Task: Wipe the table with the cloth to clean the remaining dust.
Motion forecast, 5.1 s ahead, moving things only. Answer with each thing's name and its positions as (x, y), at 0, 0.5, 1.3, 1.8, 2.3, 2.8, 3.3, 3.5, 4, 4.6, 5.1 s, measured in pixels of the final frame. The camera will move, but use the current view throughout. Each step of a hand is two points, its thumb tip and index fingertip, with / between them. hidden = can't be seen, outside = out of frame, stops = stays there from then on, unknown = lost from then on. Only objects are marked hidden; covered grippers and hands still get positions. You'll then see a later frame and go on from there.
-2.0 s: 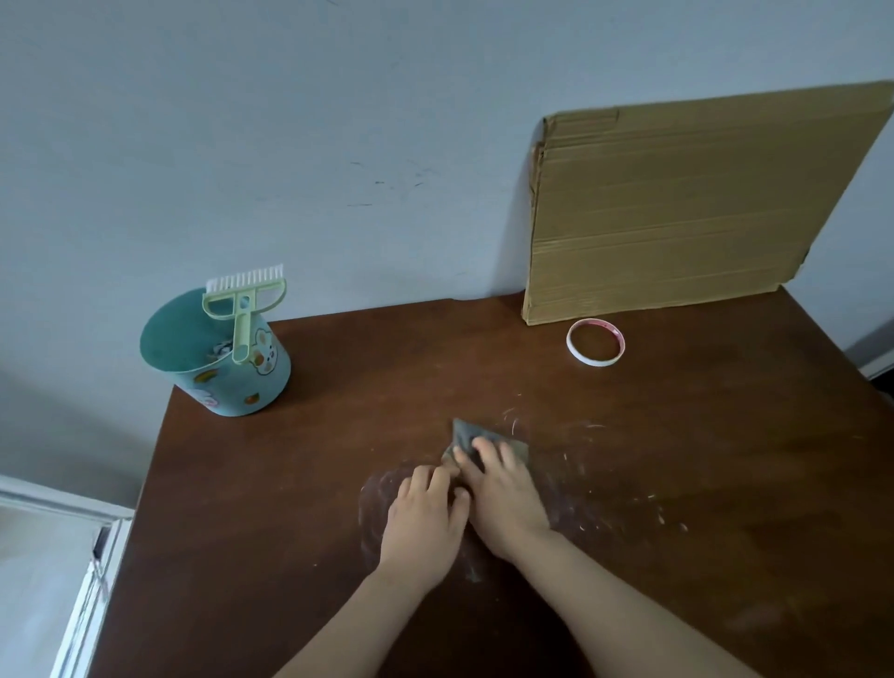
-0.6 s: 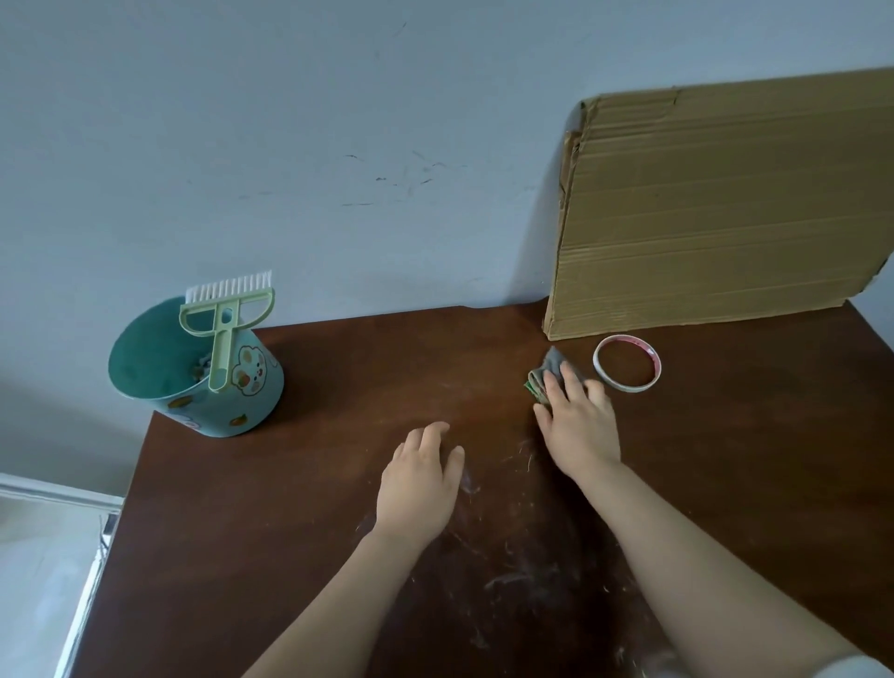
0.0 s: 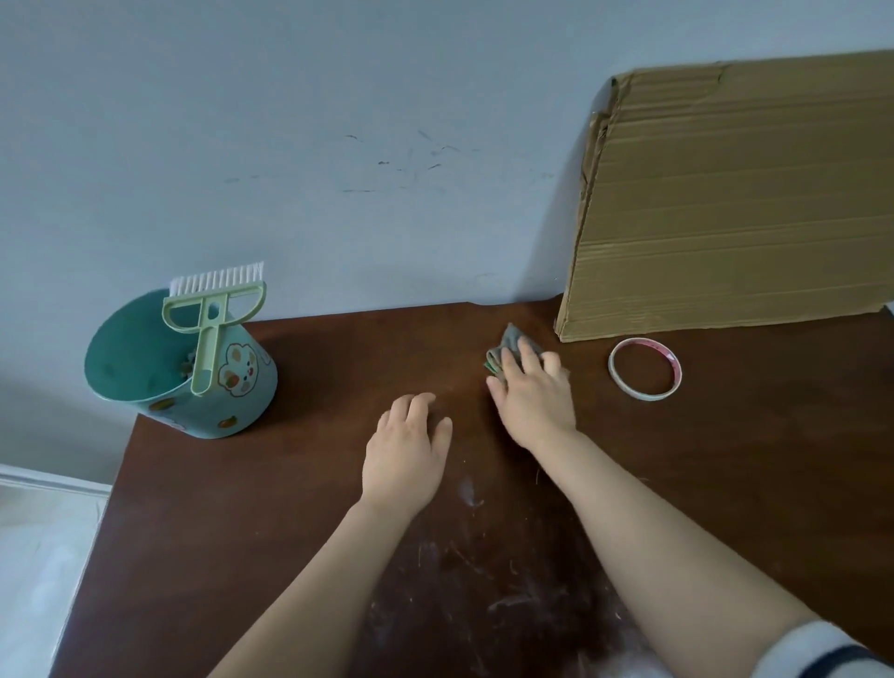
folded gray-green cloth: (513, 352) (496, 322) (412, 370) (368, 374) (353, 351) (347, 330) (409, 330) (370, 373) (471, 371) (500, 423) (553, 461)
left hand: (445, 412)/(433, 390) (438, 399)/(419, 373) (420, 397)/(410, 376) (377, 417)/(365, 395) (357, 428)/(342, 403) (339, 427)/(325, 400) (356, 427)/(344, 403) (358, 439)/(346, 414) (388, 464)/(375, 436) (407, 493)/(395, 462) (419, 524)/(408, 489)
right hand: (492, 372)/(504, 342) (473, 342)/(493, 313) (410, 401)/(399, 380) (369, 401)/(357, 377) (345, 367)/(342, 348) (337, 347)/(336, 325) (402, 345)/(402, 323) (367, 390)/(360, 367) (461, 389)/(462, 359) (497, 444)/(492, 405) (559, 485)/(552, 440)

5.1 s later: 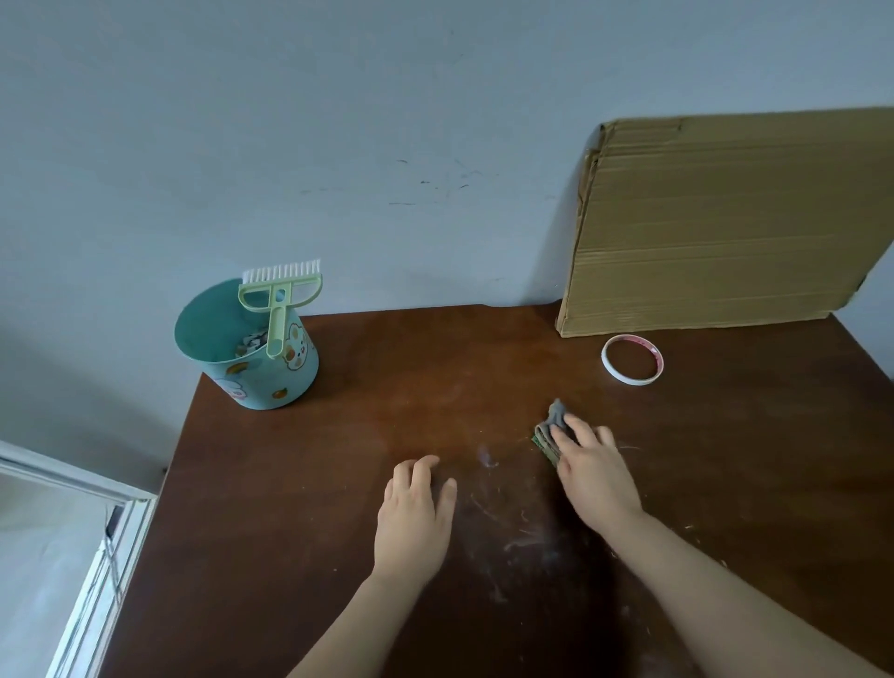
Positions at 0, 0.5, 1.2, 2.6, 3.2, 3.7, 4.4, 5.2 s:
folded gray-green cloth: (556, 431) (492, 464) (571, 504) (551, 617) (654, 659) outside outside (511, 632)
left hand: (447, 472)/(435, 448) (444, 481)/(435, 460) (441, 532)/(432, 500) (494, 667)/(474, 618) outside/(510, 672) outside outside outside/(351, 666)
right hand: (562, 449)/(555, 414) (506, 488)/(491, 453) (570, 519)/(568, 479) (549, 643)/(541, 577) outside/(654, 620) outside/(657, 653) outside/(483, 640) (497, 646)/(518, 586)

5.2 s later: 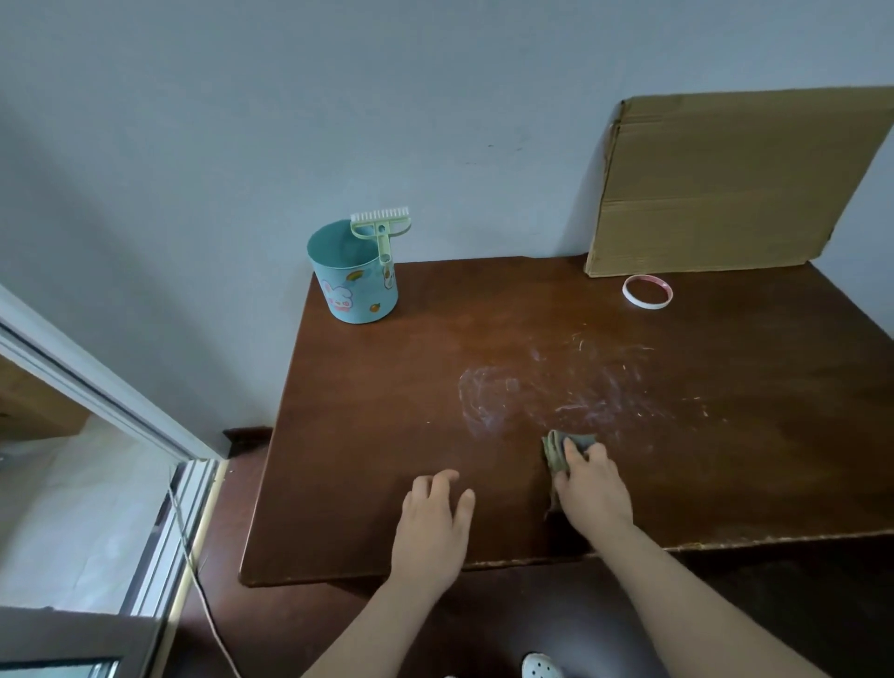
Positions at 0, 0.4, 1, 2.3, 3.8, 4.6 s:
folded gray-green cloth: (566, 454) (437, 467) (449, 429) (493, 320) (415, 273) (434, 358)
left hand: (466, 482)/(455, 460) (436, 468)/(426, 448) (416, 441)/(409, 423) (429, 361)/(421, 356) (404, 305)/(409, 310) (368, 308)/(319, 292)
right hand: (557, 460)/(569, 427) (446, 493)/(434, 457) (448, 445)/(444, 412) (490, 322)/(491, 301) (418, 275)/(410, 261) (394, 287)/(408, 258)

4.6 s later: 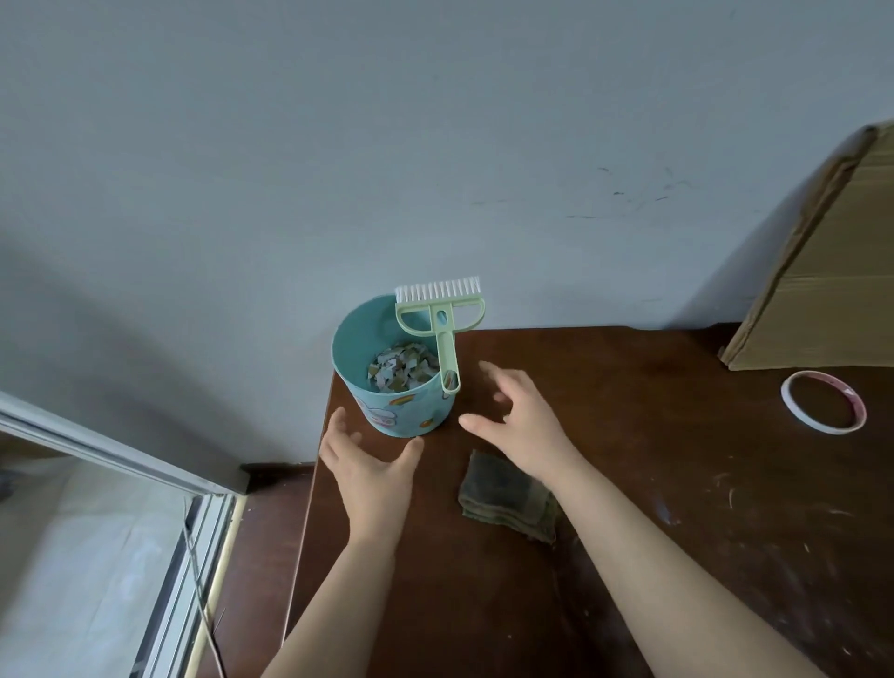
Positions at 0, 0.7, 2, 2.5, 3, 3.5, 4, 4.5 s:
folded gray-green cloth: (507, 496) (507, 496) (507, 496) (479, 407) (417, 391) (414, 367) (377, 358) (378, 349)
teal cartoon bucket with small brush: (397, 366) (440, 339) (600, 347) stops
left hand: (418, 437)/(349, 407) (466, 395)/(405, 330) (499, 430)/(493, 394) (426, 436)/(422, 409) (389, 431)/(385, 409) (375, 438)/(374, 419) (355, 436)/(356, 419) (345, 448)/(351, 435)
right hand: (459, 415)/(477, 359) (466, 385)/(476, 314) (557, 465)/(550, 457) (487, 435)/(481, 402) (392, 413)/(388, 379) (380, 388)/(390, 349) (342, 382)/(348, 348) (345, 373)/(350, 341)

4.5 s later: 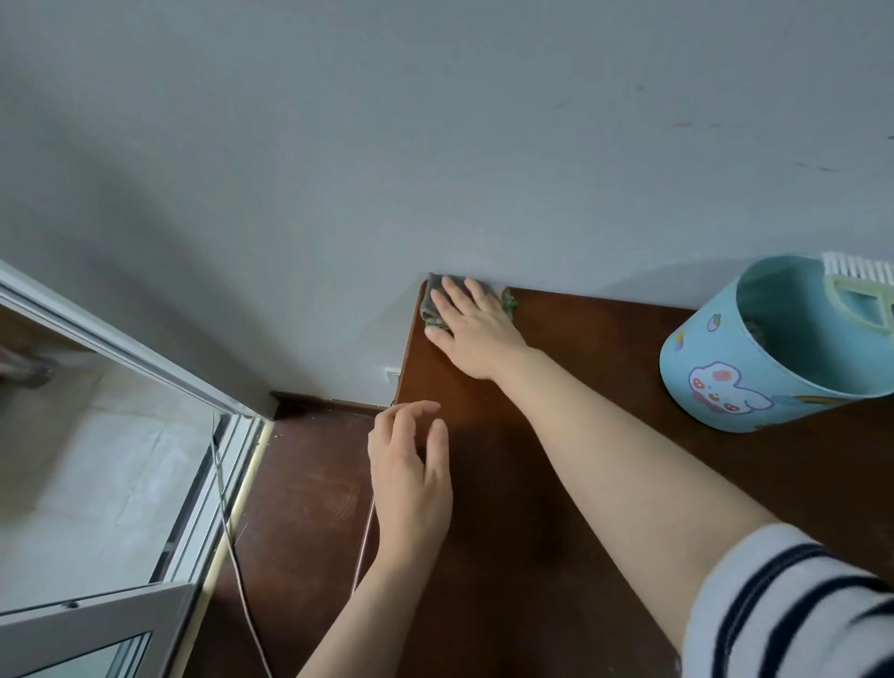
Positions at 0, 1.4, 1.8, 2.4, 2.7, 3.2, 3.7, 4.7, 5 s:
folded gray-green cloth: (464, 301) (550, 379) (602, 419) (605, 550) (605, 550) (605, 550) (605, 550) (605, 550) (597, 528)
teal cartoon bucket with small brush: (771, 345) (771, 345) (771, 345) (771, 345) (771, 345) (773, 337) (608, 320) (542, 321) (542, 321)
left hand: (436, 418)/(444, 404) (501, 487)/(505, 473) (550, 502)/(553, 490) (644, 481)/(631, 439) (757, 440)/(680, 351) (837, 418)/(743, 311) (638, 404)/(589, 301) (545, 450)/(506, 378) (551, 550)/(532, 479)
right hand: (429, 324)/(435, 287) (519, 411)/(525, 362) (585, 452)/(585, 407) (675, 532)/(667, 473) (783, 443)/(847, 396) (776, 408)/(821, 337) (629, 391)/(669, 309) (619, 490)/(607, 434) (600, 650)/(589, 526)

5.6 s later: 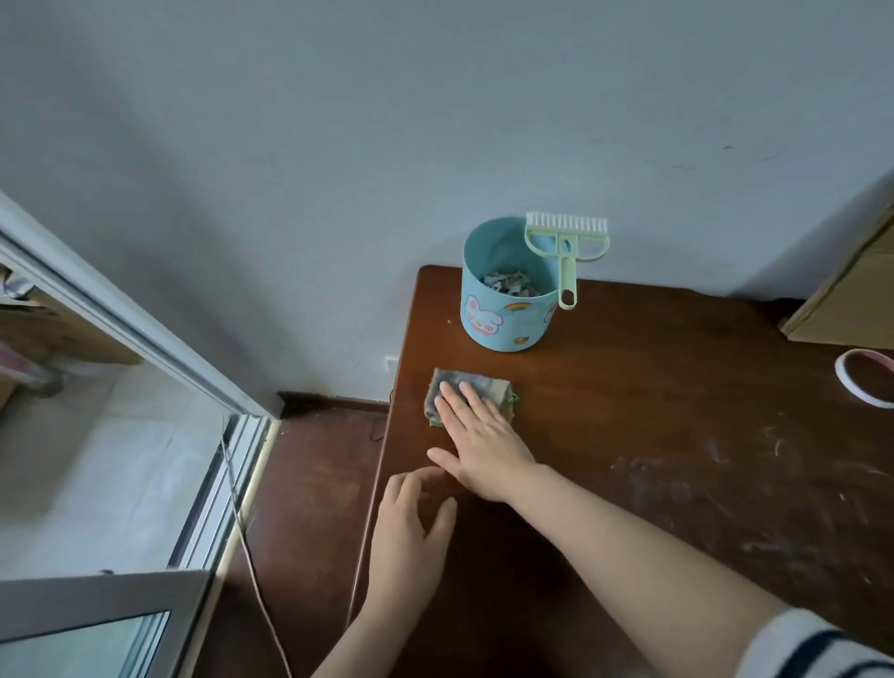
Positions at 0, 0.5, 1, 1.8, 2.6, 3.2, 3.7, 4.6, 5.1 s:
folded gray-green cloth: (468, 397) (435, 381) (464, 512) (558, 440) (625, 450) (689, 463) (748, 459) (613, 594) (633, 649)
left hand: (453, 498)/(450, 470) (413, 467)/(417, 453) (428, 469)/(436, 458) (512, 498)/(518, 484) (612, 552)/(614, 540) (669, 568)/(663, 551) (712, 575)/(700, 553) (620, 647)/(620, 629) outside/(619, 677)
right hand: (431, 444)/(436, 389) (401, 413)/(405, 367) (415, 597)/(397, 524) (533, 477)/(536, 426) (616, 493)/(619, 440) (693, 509)/(693, 455) (752, 490)/(756, 448) outside/(598, 637) outside

